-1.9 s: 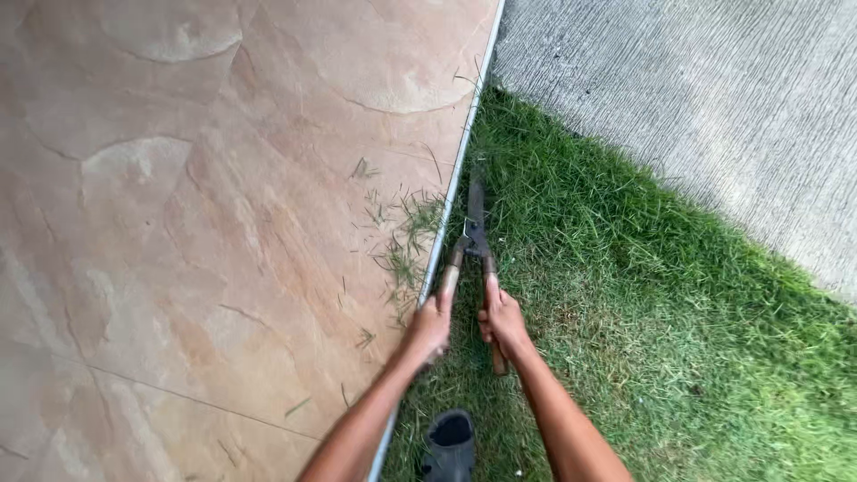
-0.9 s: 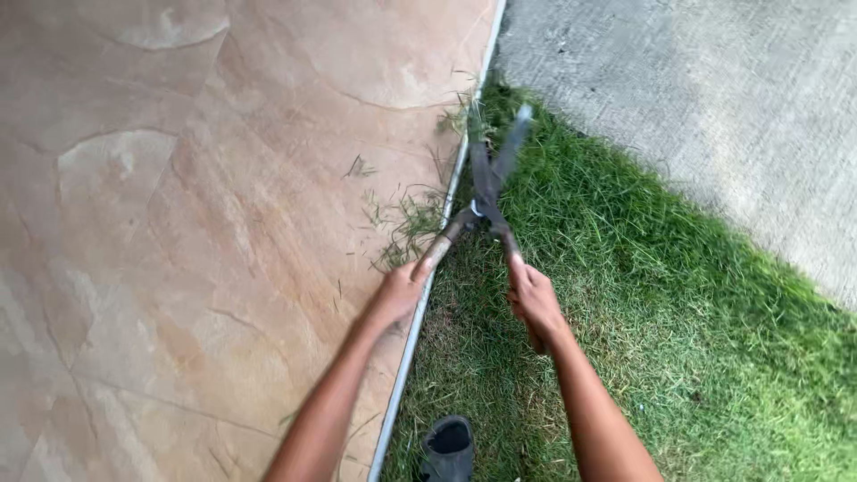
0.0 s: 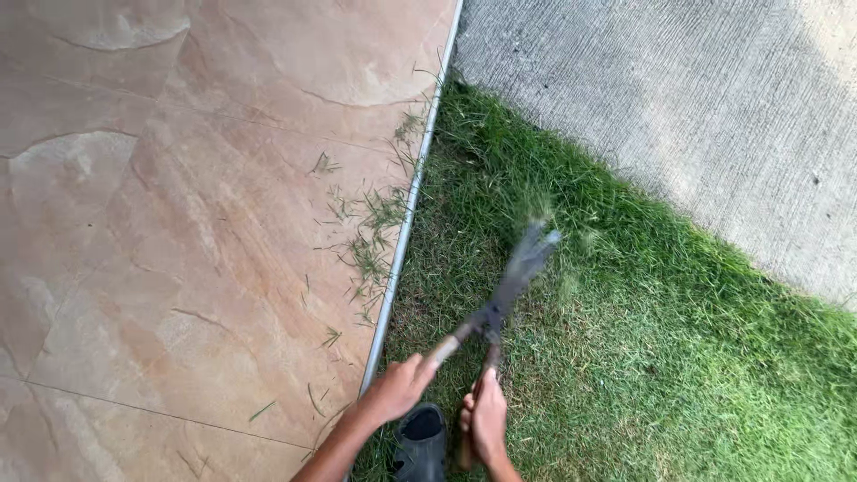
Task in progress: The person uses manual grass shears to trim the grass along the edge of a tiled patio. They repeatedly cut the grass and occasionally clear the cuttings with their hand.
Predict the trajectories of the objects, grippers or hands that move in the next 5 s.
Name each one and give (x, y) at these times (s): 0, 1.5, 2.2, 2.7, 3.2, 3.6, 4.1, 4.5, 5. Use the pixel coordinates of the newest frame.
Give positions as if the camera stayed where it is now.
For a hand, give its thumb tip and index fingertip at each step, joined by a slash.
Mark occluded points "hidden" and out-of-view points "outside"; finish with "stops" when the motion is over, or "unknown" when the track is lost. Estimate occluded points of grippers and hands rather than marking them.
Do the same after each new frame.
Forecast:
wooden-handled grass shears: (490, 317) (479, 213) (480, 182) (461, 189) (482, 171) (476, 199) (499, 171) (493, 168) (528, 227)
left hand: (432, 352)/(424, 365) (437, 255)/(428, 274) (423, 224)/(421, 246) (423, 197)/(422, 219) (434, 216)/(432, 234) (464, 239)/(465, 260) (476, 233)/(473, 252) (483, 218)/(480, 238) (478, 283)/(472, 293)
right hand: (498, 374)/(479, 390) (510, 250)/(510, 279) (513, 223)/(511, 251) (475, 205)/(468, 246) (498, 208)/(497, 235) (502, 230)/(501, 256) (544, 212)/(545, 242) (523, 194)/(520, 226) (540, 269)/(522, 293)

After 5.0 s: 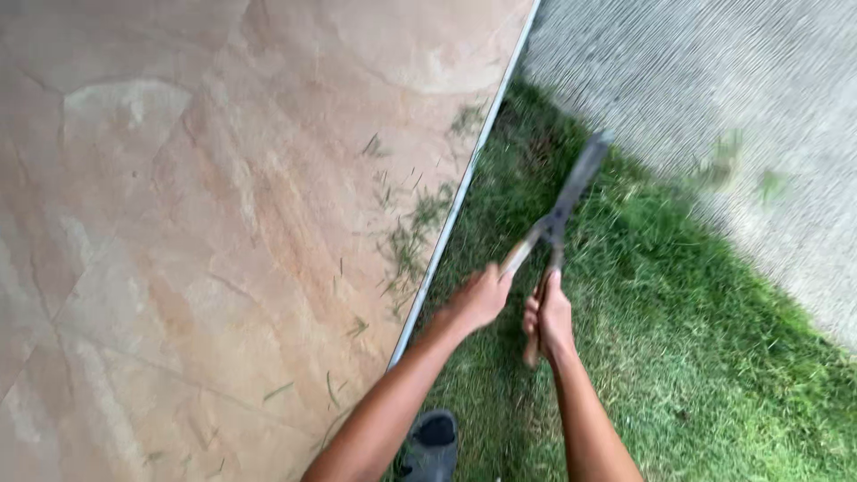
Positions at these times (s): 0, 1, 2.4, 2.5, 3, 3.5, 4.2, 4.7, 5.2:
wooden-handled grass shears: (554, 225) (495, 148) (531, 151) (529, 176) (599, 238) (585, 262) (589, 280) (592, 272) (585, 270)
left hand: (495, 274)/(486, 284) (458, 156)/(438, 187) (516, 220)/(520, 251) (514, 234)/(509, 254) (517, 216)/(506, 224) (509, 114)/(509, 97) (514, 205)/(518, 207) (524, 112)/(512, 94) (518, 191)/(517, 196)
right hand: (560, 268)/(538, 290) (499, 186)/(479, 209) (567, 200)/(556, 236) (556, 205)/(541, 237) (611, 285)/(599, 312) (586, 309)/(582, 325) (591, 328)/(584, 345) (589, 316)/(582, 334) (585, 314)/(579, 334)

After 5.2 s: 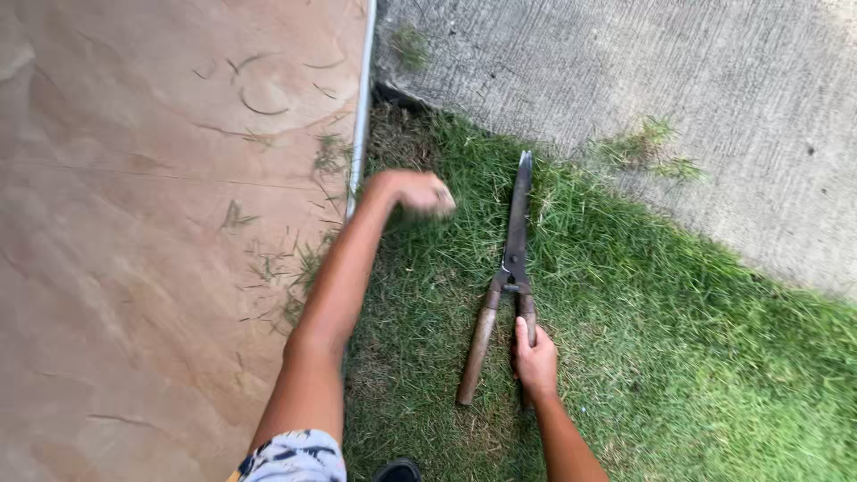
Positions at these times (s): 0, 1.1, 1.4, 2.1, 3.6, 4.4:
wooden-handled grass shears: (512, 272) (511, 273) (506, 278) (498, 285) (398, 246) (381, 208)
left hand: (428, 194)/(430, 197) (391, 216)/(398, 183) (368, 242)/(356, 229) (406, 426)/(382, 364) (353, 318)/(342, 313) (364, 356)/(351, 358)
right hand: (519, 321)/(517, 342) (513, 327)/(510, 348) (510, 327)/(508, 348) (501, 336)/(495, 354) (427, 296)/(433, 322) (399, 286)/(405, 324)

